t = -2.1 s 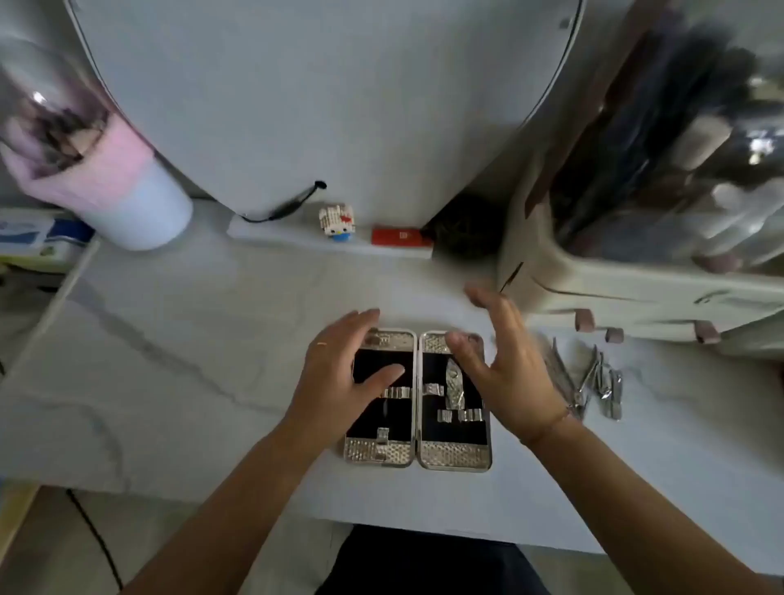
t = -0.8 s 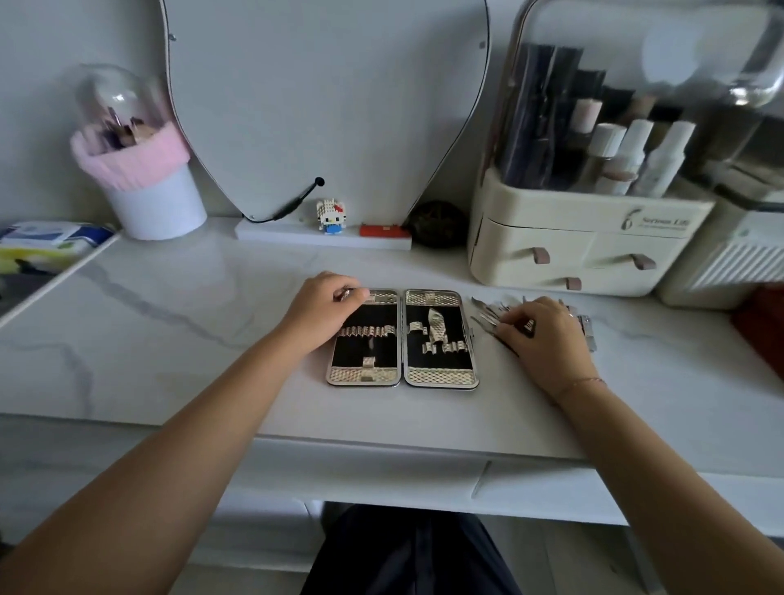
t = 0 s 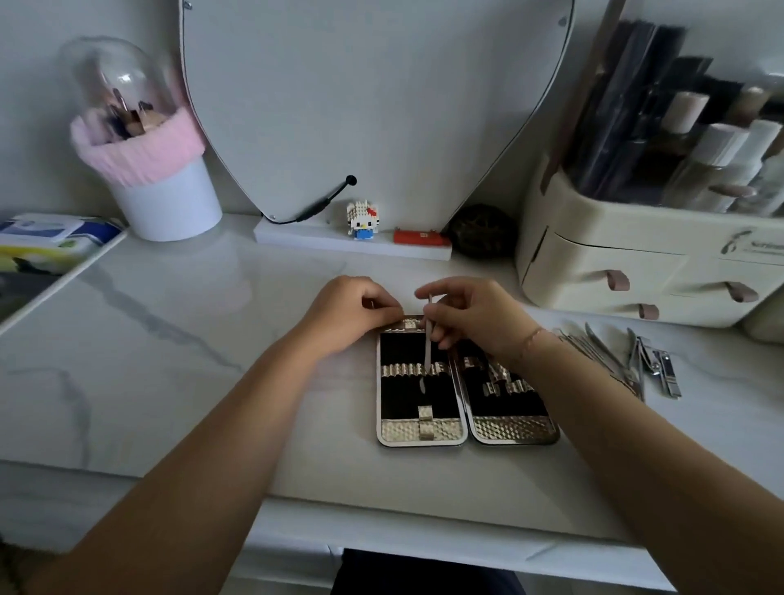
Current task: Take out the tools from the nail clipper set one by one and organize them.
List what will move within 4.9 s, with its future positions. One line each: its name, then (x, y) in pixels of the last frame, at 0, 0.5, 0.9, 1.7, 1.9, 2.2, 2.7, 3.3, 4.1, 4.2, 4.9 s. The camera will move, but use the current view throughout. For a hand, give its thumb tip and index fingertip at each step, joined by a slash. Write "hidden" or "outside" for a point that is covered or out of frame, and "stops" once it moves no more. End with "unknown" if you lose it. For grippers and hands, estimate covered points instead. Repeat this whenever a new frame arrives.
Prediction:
pointed metal cuticle tool: (428, 337) (420, 347) (419, 359) (423, 366) stops
thin metal ear pick: hidden hidden hidden hidden hidden hidden (547, 363) (423, 324) (387, 344) (387, 344) (387, 374)
left hand: (402, 313)/(403, 311) (401, 314)/(400, 312) (400, 314)/(398, 312) (401, 315)/(401, 312) (404, 315)/(403, 311) (403, 313)/(401, 308) (403, 314)/(401, 310) (397, 313)/(397, 308) (385, 314)/(380, 294) (385, 314)/(380, 294) (381, 317)/(386, 304)
right hand: (424, 308)/(416, 296) (419, 308)/(416, 301) (424, 321)/(405, 315) (480, 305)/(471, 298) (548, 339)/(548, 335) (549, 362)/(559, 362) (554, 359)/(564, 376) (418, 310)/(412, 289) (388, 319)/(390, 311) (393, 318)/(387, 312) (402, 327)/(383, 334)

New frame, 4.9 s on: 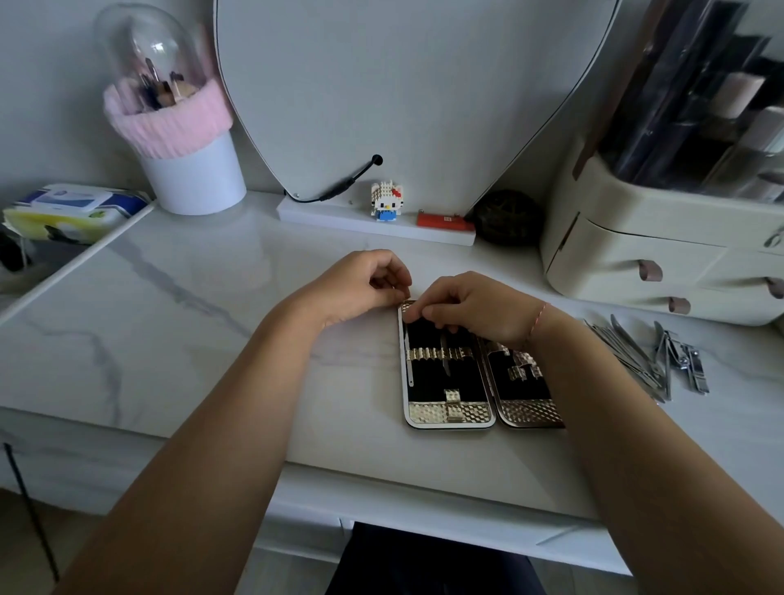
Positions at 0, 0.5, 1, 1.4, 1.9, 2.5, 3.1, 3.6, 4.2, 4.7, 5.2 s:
silver nail clipper: hidden hidden hidden hidden (470, 300) (468, 313) (503, 311) (507, 399) (445, 396) (431, 397) (422, 400)
left hand: (402, 298)/(408, 286) (411, 301)/(412, 290) (412, 299)/(418, 293) (413, 300)/(418, 292) (465, 289)/(469, 280) (457, 304)/(461, 290) (453, 303)/(453, 284) (424, 298)/(426, 293) stops
right hand: (424, 309)/(404, 315) (476, 294)/(461, 286) (605, 384)/(616, 377) (612, 353)/(616, 364) (457, 289)/(470, 283) (462, 288)/(462, 296) (497, 279)/(491, 287) (534, 373)/(520, 374) (480, 378)/(469, 379) (477, 382)/(466, 376) (417, 400)/(419, 391)

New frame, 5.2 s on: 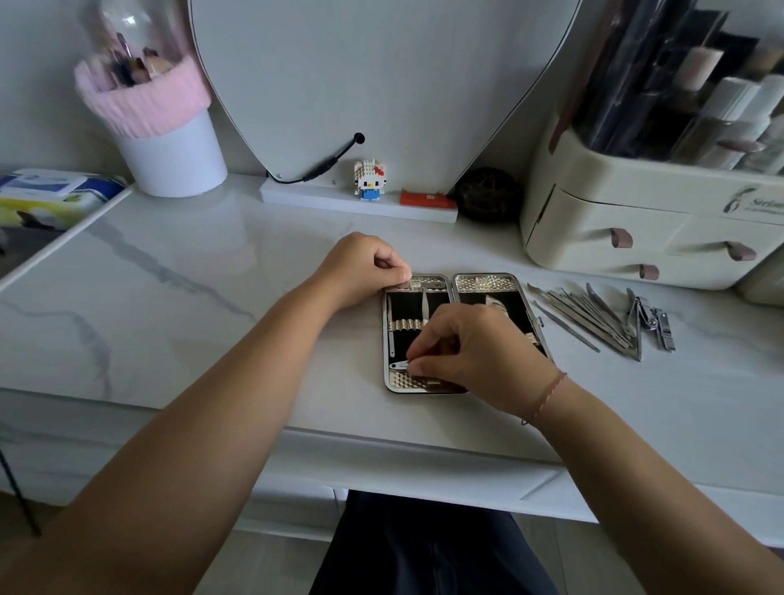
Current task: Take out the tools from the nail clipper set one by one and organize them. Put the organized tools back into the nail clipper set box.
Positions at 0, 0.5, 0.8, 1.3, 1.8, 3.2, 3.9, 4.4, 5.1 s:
slim metal cuticle pusher: hidden hidden hidden hidden (544, 318) (425, 265) (402, 289) (399, 310) (401, 323)
right hand: (405, 364)/(406, 356) (421, 343)/(421, 338) (562, 312)/(565, 307) (555, 323)/(562, 322) (556, 323)/(562, 328) (425, 251)/(423, 228) (400, 271)/(405, 258) (408, 271)/(398, 275) (414, 284)/(391, 277)

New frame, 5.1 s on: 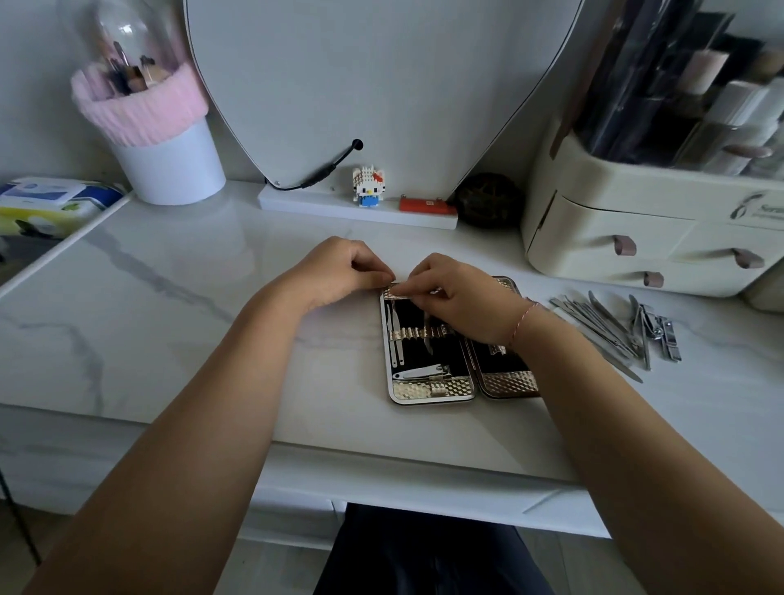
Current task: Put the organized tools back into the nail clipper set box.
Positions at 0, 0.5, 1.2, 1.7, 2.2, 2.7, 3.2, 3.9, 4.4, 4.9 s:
long metal nail file: (597, 346) (597, 346) (584, 338) (491, 271) (441, 278) (447, 328) (445, 326) (447, 337) (448, 347) (448, 347)
right hand: (412, 293)/(388, 287) (566, 319)/(568, 311) (565, 322)/(571, 331) (485, 263)/(479, 224) (439, 264)/(435, 228) (445, 273)/(432, 271) (438, 274)/(440, 284) (433, 277)/(442, 283) (442, 278)/(446, 269) (577, 326)/(584, 319)

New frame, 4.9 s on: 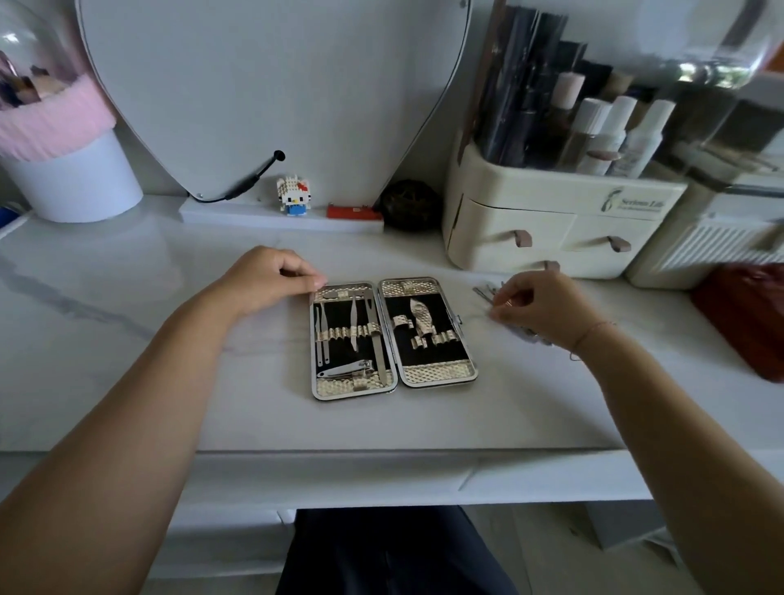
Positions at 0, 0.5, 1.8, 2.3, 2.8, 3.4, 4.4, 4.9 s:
flat metal tweezers: hidden hidden (443, 308) (397, 303) (403, 336) stops
slim metal manicure pick: hidden hidden hidden hidden hidden (484, 309) (351, 279) (331, 306)
right hand: (491, 312)/(496, 306) (492, 308)/(502, 313) (439, 284)/(429, 263) (394, 286)/(387, 272) (391, 310)/(390, 300) (494, 297)/(494, 297) (346, 279)/(338, 251) (326, 289)/(324, 280)

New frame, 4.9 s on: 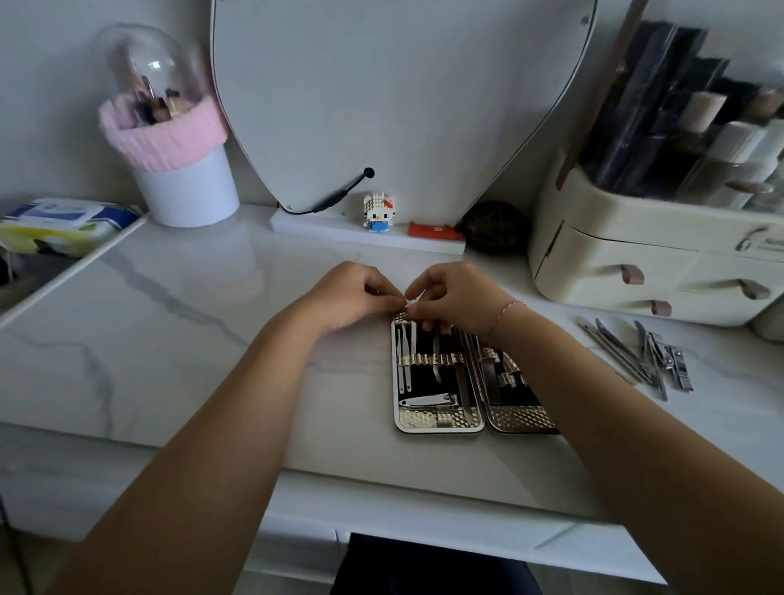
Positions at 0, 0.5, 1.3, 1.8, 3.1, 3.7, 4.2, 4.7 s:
slim metal manicure pick: (413, 329) (412, 356) (414, 363) stops
slim metal nail scraper: (606, 352) (606, 352) (606, 352) (589, 350) (417, 322) (420, 349) (421, 361) (416, 359)
right hand: (408, 311)/(407, 301) (408, 310)/(403, 314) (574, 339)/(574, 334) (561, 335)/(566, 339) (411, 305)/(406, 288) (419, 309)/(411, 311) (432, 321)/(411, 316) (587, 340)/(590, 338)

